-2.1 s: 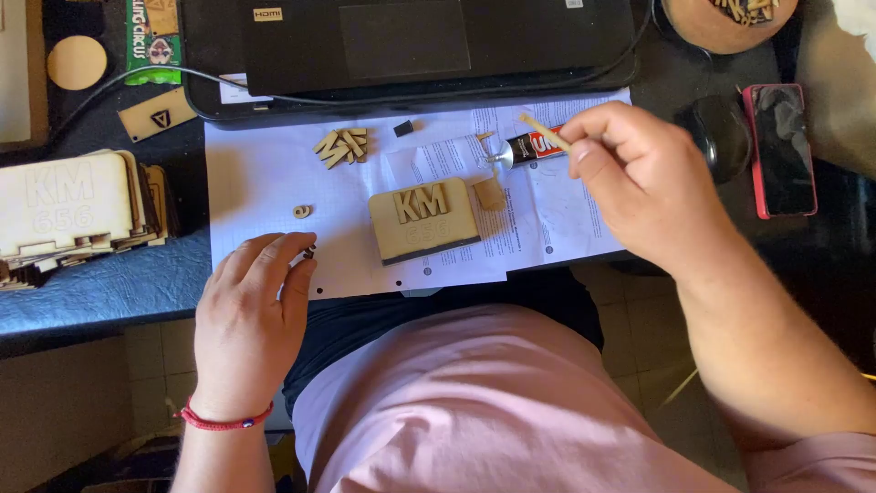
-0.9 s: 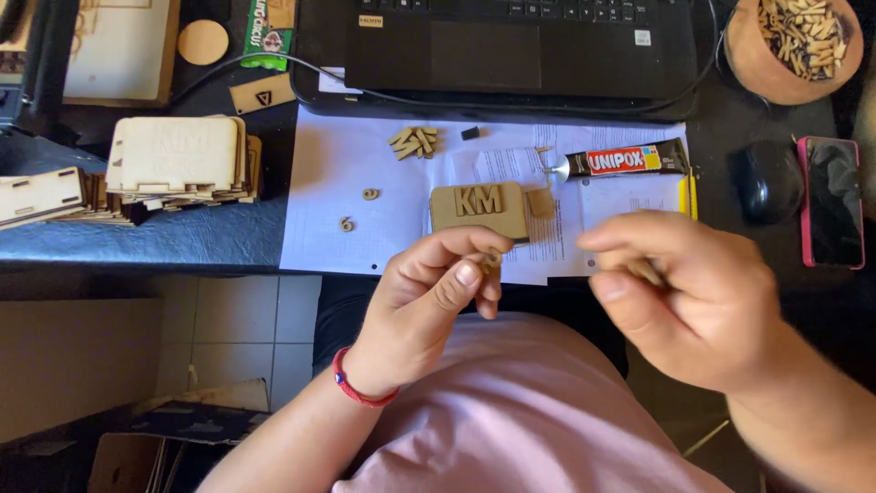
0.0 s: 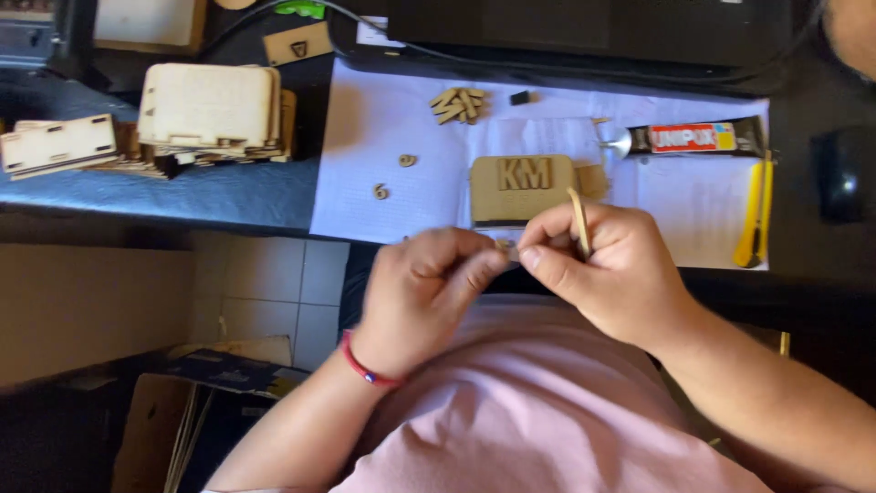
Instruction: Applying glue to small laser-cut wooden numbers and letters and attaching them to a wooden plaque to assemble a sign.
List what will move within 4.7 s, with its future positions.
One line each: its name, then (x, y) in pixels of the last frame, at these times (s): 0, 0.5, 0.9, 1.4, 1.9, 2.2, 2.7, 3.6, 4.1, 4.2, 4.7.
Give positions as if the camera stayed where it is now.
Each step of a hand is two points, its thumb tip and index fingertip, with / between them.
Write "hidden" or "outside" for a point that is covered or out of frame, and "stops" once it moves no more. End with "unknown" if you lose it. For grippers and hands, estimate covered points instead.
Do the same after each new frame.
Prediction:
thin wooden glue stick: (580, 225) (594, 222) (606, 241) (603, 215) (625, 278) (596, 280) (598, 275) (601, 277) (599, 282) (604, 277) (606, 285)
small wooden number 5: (505, 246) (413, 185) stops
small wooden number 6: (381, 192) (381, 192) (377, 194) (541, 264) (536, 266) (549, 271) (552, 275) (561, 285) stops
left hand: (499, 260)/(498, 260) (381, 212)/(353, 186) (380, 197)/(382, 193) (537, 276)/(541, 247) (536, 289)/(531, 250) (550, 295)/(542, 251) (552, 300)/(546, 254) (558, 307)/(559, 265) stops
right hand: (527, 253)/(525, 249) (553, 246)/(545, 241) (565, 265)/(556, 252) (550, 255)/(538, 267) (640, 286)/(619, 262) (618, 281)/(604, 255) (625, 280)/(608, 248) (625, 244)/(613, 251) (626, 251)/(619, 263) (634, 250)/(615, 252) (626, 267)/(613, 259)

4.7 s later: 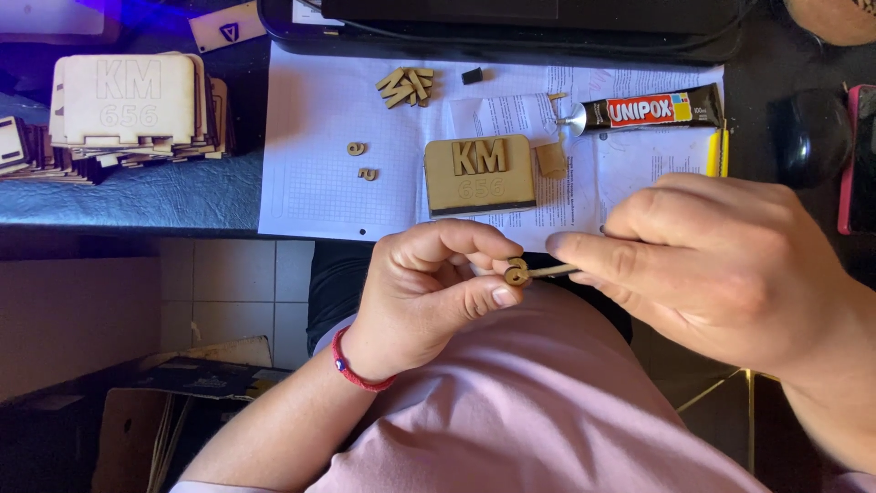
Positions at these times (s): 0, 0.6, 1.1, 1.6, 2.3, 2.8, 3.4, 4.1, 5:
thin wooden glue stick: (560, 270) (565, 271) (563, 283) (580, 276) (547, 253) (586, 202) (565, 198) (565, 215) (489, 228)
small wooden number 6: (516, 273) (522, 273) (525, 274) (513, 269) (496, 262) (456, 205) (465, 186) (472, 174) (467, 176)
left hand: (516, 297)/(512, 253) (523, 298)/(510, 257) (523, 297)/(512, 257) (514, 292)/(502, 255) (499, 283)/(487, 251) (448, 218)/(454, 200) (467, 196)/(464, 186) (475, 210)/(470, 190) (464, 210)/(458, 165)
right hand: (580, 249)/(566, 242) (585, 243)/(573, 245) (575, 255)/(563, 255) (608, 269)/(585, 242) (551, 256)/(564, 239) (572, 203)/(584, 202) (551, 201)/(563, 194) (562, 219)/(560, 205) (505, 222)/(508, 210)

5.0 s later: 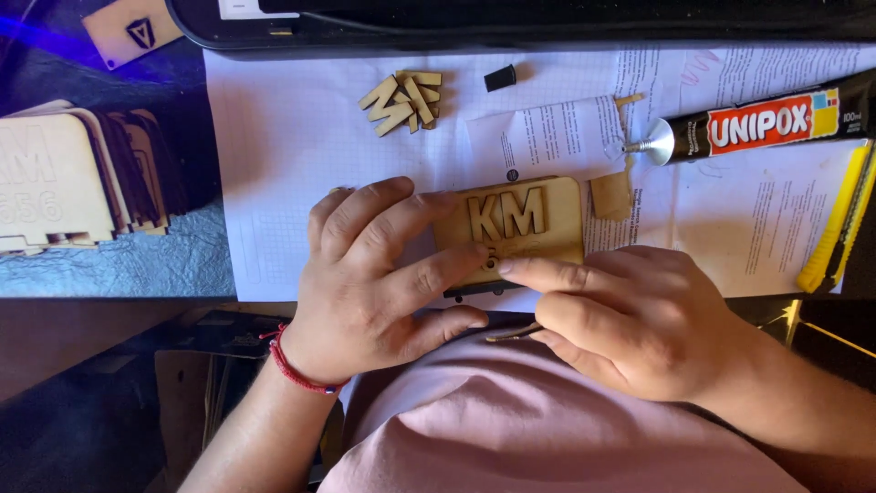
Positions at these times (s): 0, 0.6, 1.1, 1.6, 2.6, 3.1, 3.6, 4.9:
thin wooden glue stick: (520, 331) (519, 338) (509, 334) (509, 335) (514, 328) (513, 327) (512, 329) (496, 340)
left hand: (486, 324)/(477, 252) (475, 300)/(478, 252) (471, 293)/(479, 251) (473, 286)/(482, 249) (473, 275)/(488, 263) (475, 270)/(486, 266) (465, 276)/(491, 256) (485, 314)/(488, 251)
right hand: (541, 319)/(547, 309) (536, 326)/(555, 320) (535, 314)/(546, 318) (534, 317)/(548, 319) (535, 313)/(555, 316) (535, 309)/(556, 315) (535, 312)/(553, 316) (523, 323)/(532, 326)

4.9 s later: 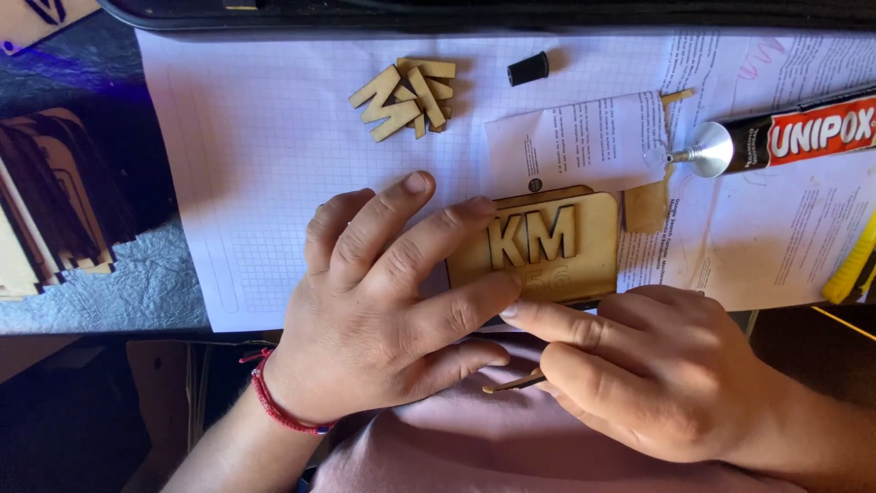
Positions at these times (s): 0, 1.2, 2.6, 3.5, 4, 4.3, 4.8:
thin wooden glue stick: (521, 381) (735, 431) outside outside outside outside outside
left hand: (516, 365)/(513, 282) (353, 272)/(347, 263) outside outside outside outside outside
right hand: (553, 364)/(562, 364) (718, 441)/(722, 410) outside outside outside outside outside

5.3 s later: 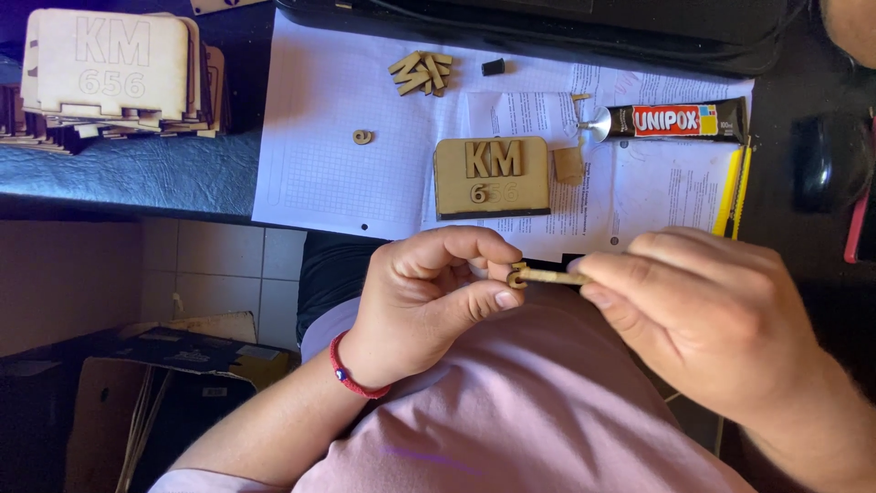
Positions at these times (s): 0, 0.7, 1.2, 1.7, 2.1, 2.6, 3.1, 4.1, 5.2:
thin wooden glue stick: (556, 277) (557, 286) (560, 286) (573, 276) (564, 269) (576, 249) (589, 200) (557, 240) (520, 243)
small wooden number 5: (517, 277) (520, 278) (521, 281) (519, 283) (520, 281) (513, 274) (469, 209) (500, 192) (500, 186)
left hand: (515, 302)/(510, 258) (519, 303)/(509, 264) (519, 309)/(511, 267) (516, 307)/(512, 266) (516, 306)/(522, 263) (506, 295)/(511, 256) (463, 221)/(466, 194) (468, 179)/(472, 194) (494, 178)/(494, 171)
right hand: (592, 283)/(586, 264) (584, 278)/(577, 268) (596, 263)/(586, 265) (604, 256)/(601, 252) (593, 242)/(593, 250) (608, 217)/(620, 242) (595, 203)/(606, 195) (571, 240)/(559, 228) (540, 237)/(536, 233)

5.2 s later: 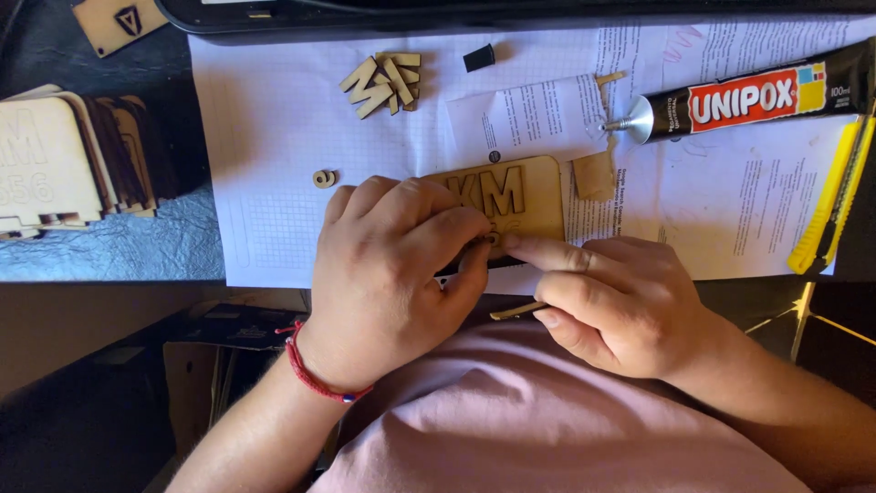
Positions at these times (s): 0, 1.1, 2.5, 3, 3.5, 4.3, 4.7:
thin wooden glue stick: (523, 310) (518, 313) (517, 314) (517, 311) (515, 309) (516, 310) (539, 328)
small wooden number 5: (491, 242) (483, 222) (485, 213) (486, 209) (485, 206) (485, 209) (482, 213)
left hand: (481, 239)/(481, 230) (470, 241)/(476, 225) (476, 249)/(482, 221) (476, 243)/(482, 217) (475, 243)/(483, 217) (473, 244)/(486, 218) (442, 247)/(454, 235)
right hand: (547, 307)/(544, 291) (542, 304)/(540, 293) (539, 302)/(537, 288) (538, 297)/(536, 287) (534, 291)/(539, 285) (538, 294)/(539, 284) (561, 320)/(550, 295)

